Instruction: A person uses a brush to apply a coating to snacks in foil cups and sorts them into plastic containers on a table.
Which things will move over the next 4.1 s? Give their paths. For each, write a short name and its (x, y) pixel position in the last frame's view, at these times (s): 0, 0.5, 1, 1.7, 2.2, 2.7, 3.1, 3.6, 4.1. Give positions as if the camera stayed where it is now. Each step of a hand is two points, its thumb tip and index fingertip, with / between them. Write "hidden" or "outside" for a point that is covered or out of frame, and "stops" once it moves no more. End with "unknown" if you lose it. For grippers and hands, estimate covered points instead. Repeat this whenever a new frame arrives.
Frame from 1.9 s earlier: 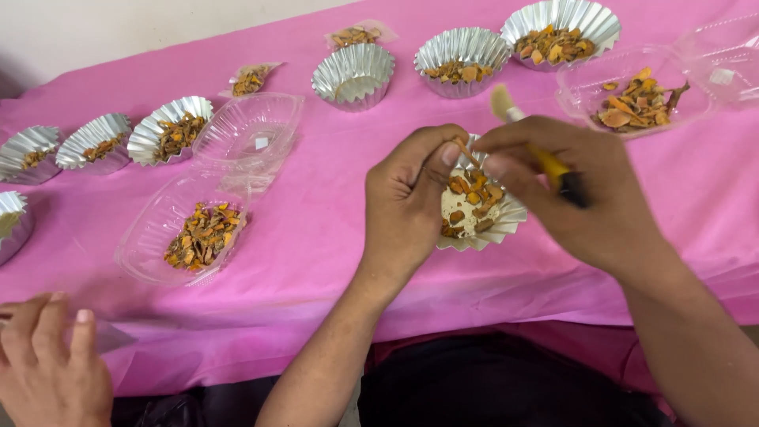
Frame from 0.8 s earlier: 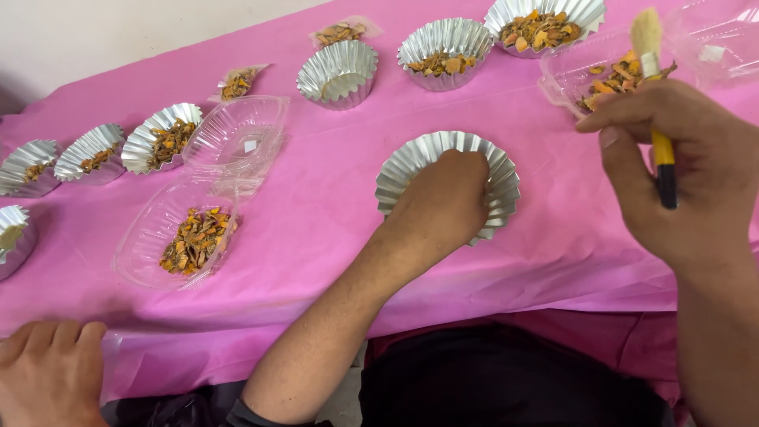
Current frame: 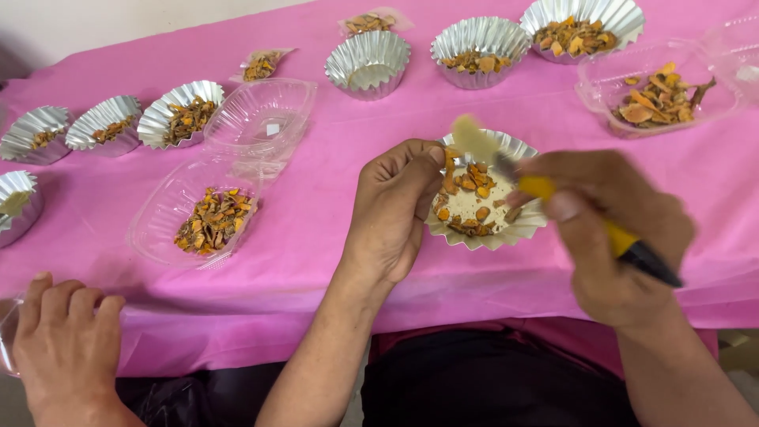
yellow-handled paintbrush: (551, 193) (573, 189) (591, 215) (603, 209) (614, 130) (582, 160) (588, 175) (616, 202) (602, 185)
dried orange slice: (451, 155) (458, 158) (466, 137) (471, 140) (482, 151) (472, 153) (464, 155) (450, 148) (456, 153)
left hand: (441, 154)/(448, 168) (449, 152)/(455, 172) (448, 142)/(455, 158) (457, 142)/(464, 158) (468, 158)/(471, 177) (456, 161)/(469, 166) (469, 163)/(472, 182) (454, 155)/(450, 186) (460, 161)/(453, 192)
right hand: (575, 187)/(552, 167) (605, 168)/(578, 158) (612, 213)/(580, 189) (616, 196)/(588, 185) (609, 130)/(580, 116) (530, 169)/(533, 164) (563, 180)/(561, 173) (596, 206)/(583, 173) (582, 186)/(581, 156)

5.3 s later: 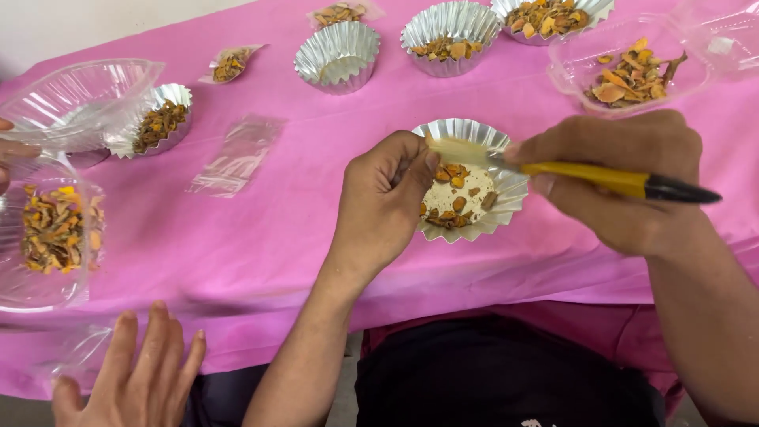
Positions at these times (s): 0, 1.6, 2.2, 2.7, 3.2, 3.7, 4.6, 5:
yellow-handled paintbrush: (567, 171) hidden (566, 176) (559, 192) (585, 168) (495, 140) (540, 193) (531, 195)
left hand: (433, 155)/(437, 180) (436, 217)/(444, 211) (435, 138)/(438, 166) (428, 136)/(430, 167) (430, 137)/(430, 164) (433, 147)/(438, 152) (420, 146)/(424, 172) (416, 147)/(423, 170)

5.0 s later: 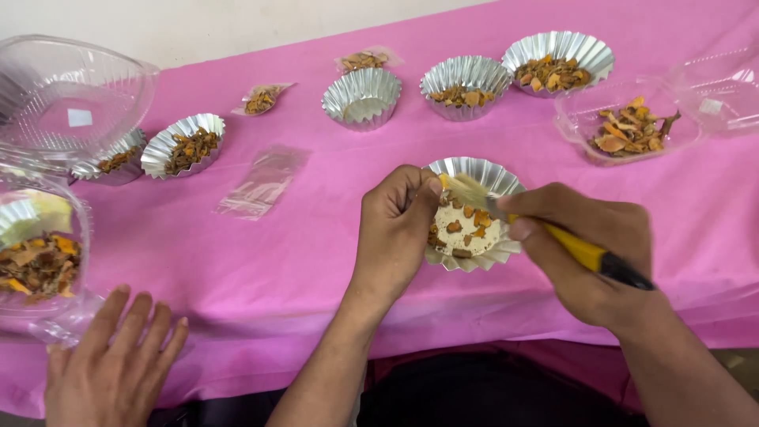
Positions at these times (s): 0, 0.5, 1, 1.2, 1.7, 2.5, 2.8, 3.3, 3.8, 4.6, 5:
yellow-handled paintbrush: (540, 228) (529, 170) (674, 82) (675, 87) (598, 187) (546, 185) (540, 237) (540, 224) (545, 217) (495, 183) (492, 181)
small dried orange slice: (445, 181) (469, 175) hidden hidden hidden hidden hidden hidden hidden hidden hidden
curved dried orange slice: hidden hidden hidden hidden (484, 180) (449, 189) (437, 175) (442, 181) (437, 180) (453, 194) (457, 198)
left hand: (435, 180)/(441, 201) (460, 179)/(461, 202) (434, 208)/(448, 216) (448, 223)/(455, 229) (480, 184)/(481, 203) (444, 189)/(443, 217) (433, 183)/(445, 193) (433, 184)/(435, 209) (431, 183)/(428, 212) (440, 189)/(447, 208) (448, 195)/(452, 207)
right hand: (518, 219)/(508, 208) (493, 170)/(480, 162) (628, 84)/(634, 91) (631, 87)/(640, 96) (546, 197)/(552, 168) (523, 184)/(516, 156) (522, 211)/(500, 203) (533, 211)/(512, 200) (523, 198)/(499, 196) (457, 183)/(458, 192) (454, 182)/(456, 196)

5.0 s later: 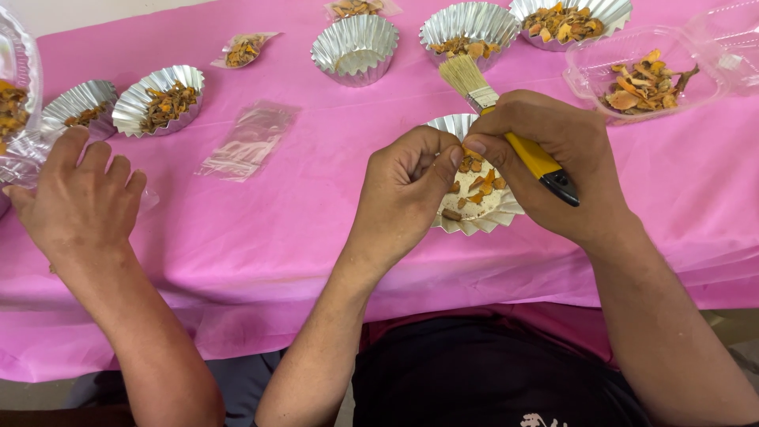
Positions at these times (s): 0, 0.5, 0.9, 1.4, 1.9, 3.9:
yellow-handled paintbrush: (512, 134) (575, 186) (559, 178) (566, 185) (545, 184) (753, 59)
curved dried orange slice: (470, 154) (443, 140) (442, 140) (441, 141) hidden hidden
left hand: (459, 152)/(462, 166) (441, 154)/(434, 166) (440, 152)/(438, 164) (435, 153)/(436, 164) (441, 151)/(440, 164) (457, 196)/(462, 206)
right hand: (469, 135)/(470, 152) (546, 174)/(541, 142) (539, 158)/(528, 147) (536, 169)/(519, 162) (531, 164)/(519, 153) (709, 50)/(680, 54)

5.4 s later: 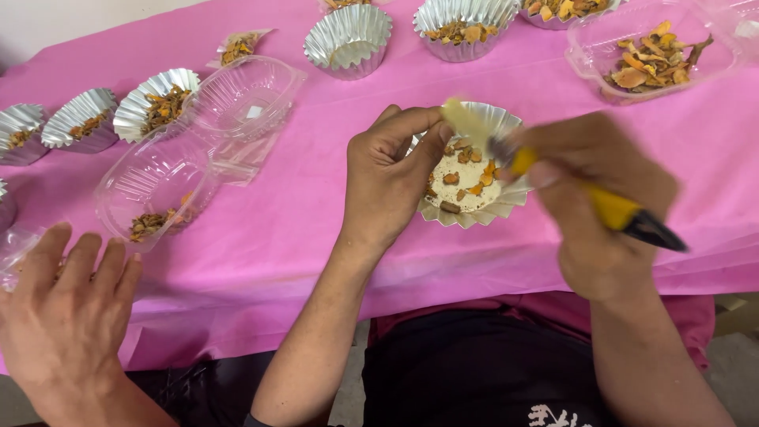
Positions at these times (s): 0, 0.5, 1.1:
yellow-handled paintbrush: (551, 176) (567, 185) (513, 133)
small dried orange-brown piece: hidden (449, 124) (461, 145)
left hand: (445, 128)/(456, 122) (443, 132)/(454, 125) (451, 149)/(462, 148)
right hand: (539, 161)/(524, 142) (560, 160)/(542, 146) (471, 147)/(464, 126)

